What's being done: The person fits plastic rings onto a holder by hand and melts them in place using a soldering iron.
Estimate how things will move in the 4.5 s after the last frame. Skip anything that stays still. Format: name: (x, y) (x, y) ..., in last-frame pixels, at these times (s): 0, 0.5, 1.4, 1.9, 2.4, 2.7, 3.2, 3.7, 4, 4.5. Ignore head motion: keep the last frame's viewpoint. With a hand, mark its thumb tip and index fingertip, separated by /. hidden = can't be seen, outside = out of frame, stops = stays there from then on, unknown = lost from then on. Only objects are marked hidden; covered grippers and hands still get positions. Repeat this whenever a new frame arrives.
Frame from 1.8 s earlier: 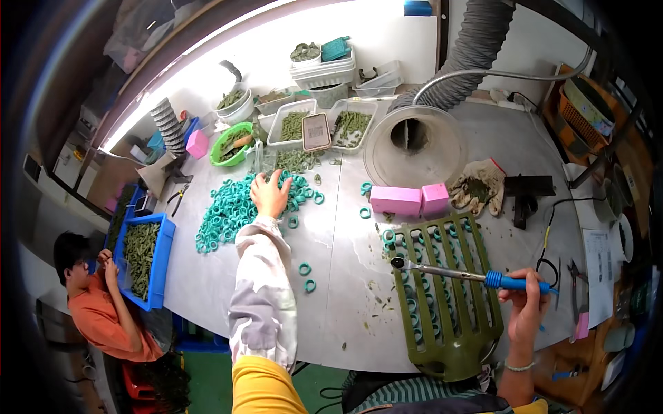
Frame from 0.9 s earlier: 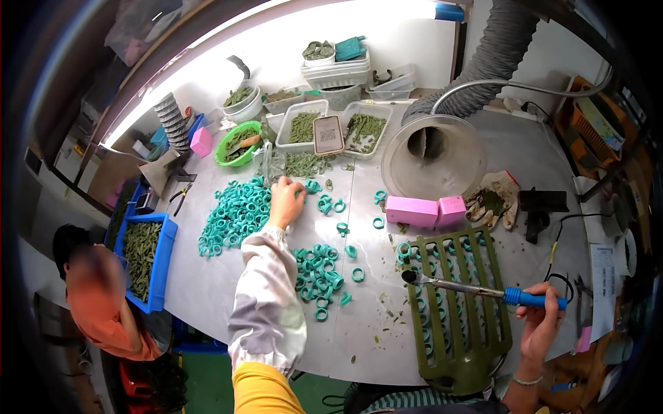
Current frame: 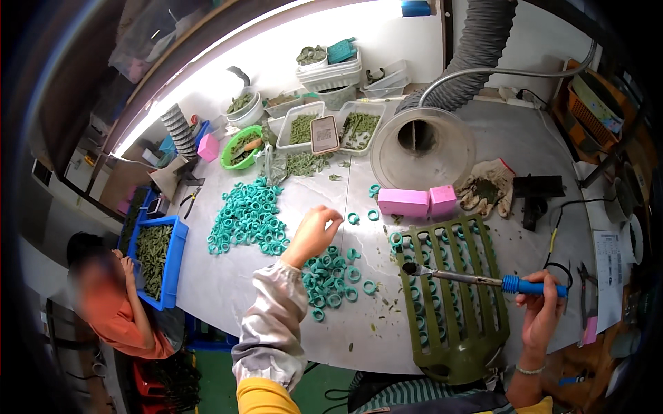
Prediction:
blue-handled soldering iron: (485, 280) (492, 279) (484, 261) (491, 274) (489, 276) (494, 277) (500, 259) (508, 268) (503, 272) (507, 274)
teal plastic ring: (353, 218) (349, 224) (413, 235) stops
teal plastic ring: hidden hidden hidden hidden (325, 238) (319, 241) (424, 233) (429, 229) stops
teal plastic ring: hidden hidden hidden hidden hidden hidden hidden hidden (341, 244) (330, 233)
left hand: (340, 227)/(340, 219) (351, 233)/(352, 224) (412, 240)/(417, 227) (362, 229)/(364, 221) (322, 238)/(326, 235) (329, 245)/(327, 236) (428, 235)/(434, 220) (417, 226)/(417, 210) (341, 255)/(349, 243) (340, 241)/(340, 230)
right hand: (552, 277)/(533, 282) (554, 278)/(537, 282) (530, 262)/(512, 265) (547, 272)/(530, 276) (547, 272)/(530, 276) (551, 274)/(534, 278) (546, 263)/(530, 265) (557, 268)/(541, 271) (558, 271)/(542, 275) (561, 273)/(544, 276)

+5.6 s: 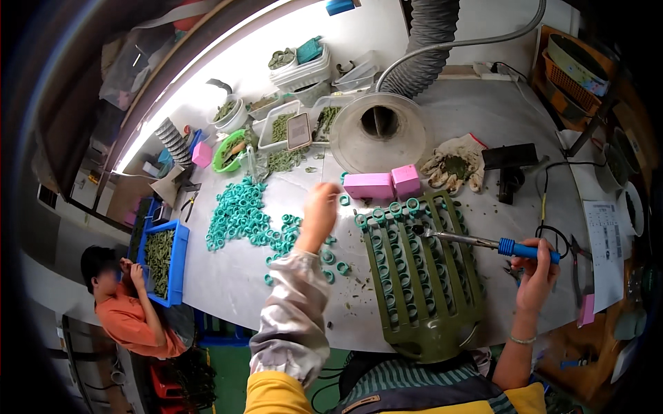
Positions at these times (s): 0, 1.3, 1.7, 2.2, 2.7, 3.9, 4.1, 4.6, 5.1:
blue-handled soldering iron: (487, 243) (496, 229) (507, 242) (501, 246) (512, 233) (483, 255) (463, 254) (436, 249) (445, 260)
teal plastic ring: hidden hidden hidden (310, 219) (443, 198) (450, 197) stops
teal plastic ring: hidden hidden hidden hidden hidden (323, 237) (340, 241) (363, 236) (362, 236)
left hand: (336, 197)/(337, 191) (430, 207)/(435, 193) (385, 192)/(382, 183) (314, 222)/(310, 218) (442, 201)/(446, 186) (332, 236)/(327, 238) (347, 245)/(349, 239) (362, 244)/(366, 229) (336, 228)/(336, 221)
right hand: (545, 242)/(529, 245) (540, 234)/(524, 235) (559, 246)/(543, 248) (558, 249)/(542, 250) (559, 243)/(543, 242) (543, 253)/(526, 258) (521, 251)/(504, 255) (487, 244)/(471, 247) (504, 249)/(486, 258)

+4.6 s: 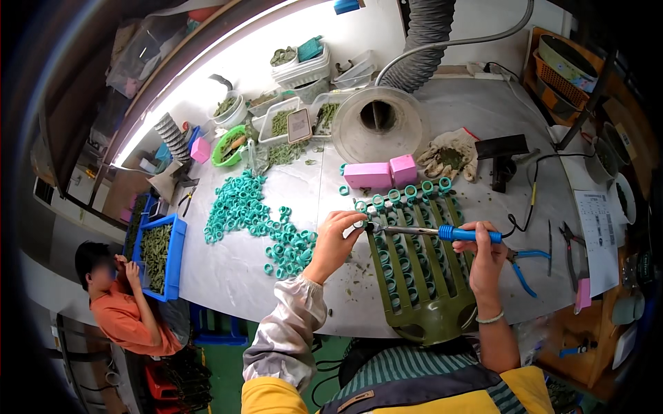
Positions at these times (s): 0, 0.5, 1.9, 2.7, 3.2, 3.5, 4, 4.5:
blue-handled soldering iron: (433, 232) (442, 242) (445, 252) (450, 256) (450, 257) (439, 256) (452, 270) (457, 270)
teal plastic ring: hidden hidden hidden (326, 237) (359, 255) (369, 253) stops
teal plastic ring: hidden hidden hidden hidden hidden hidden (309, 253) (356, 268)
left hand: (361, 231)/(364, 217) (335, 217)/(335, 210) (364, 245)/(368, 230) (324, 240)/(326, 237) (362, 262)/(367, 249) (367, 262)/(373, 247) (312, 255)/(315, 248) (359, 275)/(363, 261)
right hand: (481, 225)/(466, 229) (499, 229)/(482, 238) (498, 240)/(482, 247) (508, 240)/(490, 249) (506, 243)/(489, 252) (491, 246)/(474, 252) (509, 251)/(493, 261) (513, 255)/(495, 264)

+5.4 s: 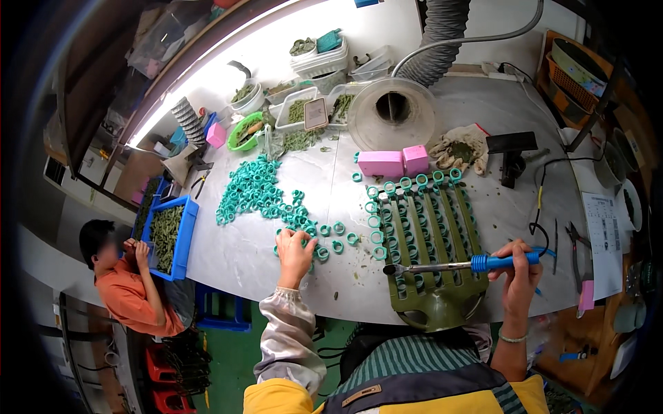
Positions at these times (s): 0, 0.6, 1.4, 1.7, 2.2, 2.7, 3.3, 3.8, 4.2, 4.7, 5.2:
blue-handled soldering iron: (462, 265) (461, 268) (470, 279) (472, 279) (467, 279) (463, 279) (480, 282) (482, 252) (467, 221) (467, 223) (469, 231)
teal plastic ring: (306, 242) (382, 270) stops
teal plastic ring: hidden (339, 246) (335, 247) (336, 257) (339, 263) (387, 285) stops
teal plastic ring: hidden hidden hidden hidden hidden (320, 264) (315, 260) (340, 241) (379, 210) (391, 204) (389, 203)
left hand: (308, 240)/(303, 237) (382, 278)/(388, 263) (336, 254)/(337, 241) (339, 263)/(336, 252) (343, 269)/(340, 262) (385, 293)/(393, 279) (314, 267)/(316, 263) (346, 247)/(348, 234) (382, 217)/(387, 203) (390, 210)/(397, 197) (316, 222)/(309, 224)
right hand: (518, 247)/(502, 257) (514, 252)/(497, 262) (526, 256)/(509, 269) (529, 256)/(514, 268) unknown

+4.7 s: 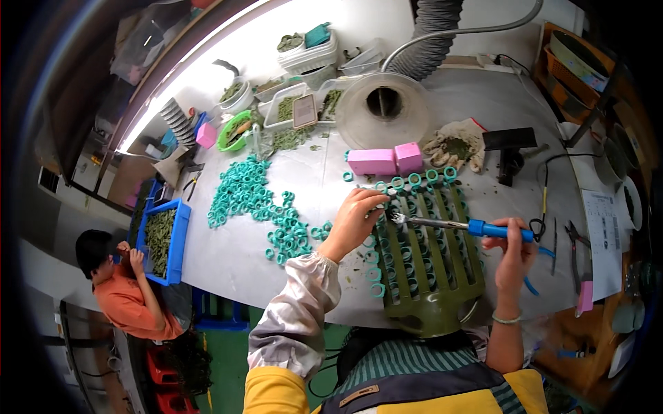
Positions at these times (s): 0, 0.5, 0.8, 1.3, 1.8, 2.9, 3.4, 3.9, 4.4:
blue-handled soldering iron: (461, 226) (463, 234) (465, 236) (468, 237) (470, 238) (466, 238) (468, 244) (463, 245) (472, 254)
teal plastic ring: hidden hidden hidden (317, 225) (315, 227) (383, 219) stops
teal plastic ring: hidden hidden hidden hidden hidden hidden (308, 226) (386, 237) (386, 235)
left hand: (381, 212)/(388, 198) (306, 223)/(300, 226) (318, 227)/(315, 223) (320, 233)/(320, 220) (319, 232)/(321, 224) (381, 225)/(386, 211) (312, 229)/(311, 219) (386, 244)/(394, 228) (348, 218)/(341, 214)
right hand: (513, 222)/(498, 226) (523, 226)/(506, 231) (525, 229)/(508, 232) (529, 232)/(512, 237) (530, 232)/(513, 236) (521, 232)/(504, 236) (527, 235)/(510, 241) (516, 238)/(499, 244) (531, 242)/(514, 250)

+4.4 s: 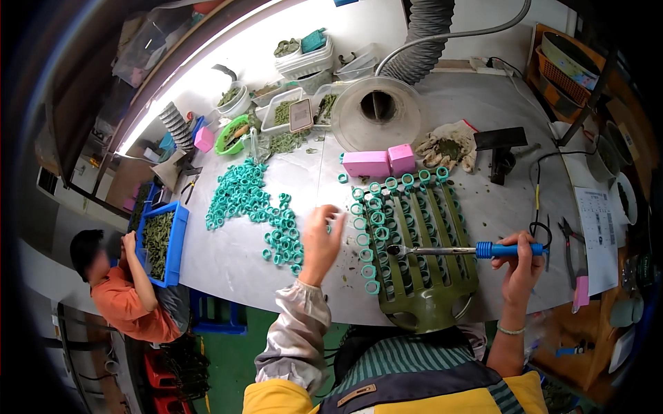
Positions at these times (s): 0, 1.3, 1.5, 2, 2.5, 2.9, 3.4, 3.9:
blue-handled soldering iron: (466, 250) (458, 255) (471, 260) (470, 264) (476, 265) (466, 263) (476, 273) (479, 273)
teal plastic ring: hidden (320, 243) (320, 243) (321, 240) (352, 255) (391, 267) stops
left hand: (345, 217)/(338, 214) (384, 259)/(391, 244) (385, 259)/(393, 243) (316, 245)/(324, 229) (352, 265)/(357, 245) (389, 275)/(396, 260) (318, 246)/(311, 243) (322, 255)/(319, 246)
right hand: (524, 237)/(507, 245) (512, 243)/(495, 252) (526, 244)/(508, 254) (529, 247)/(512, 255) (534, 250)/(519, 256) (518, 248)/(502, 257) (534, 250)/(520, 260) (537, 252)/(523, 262)

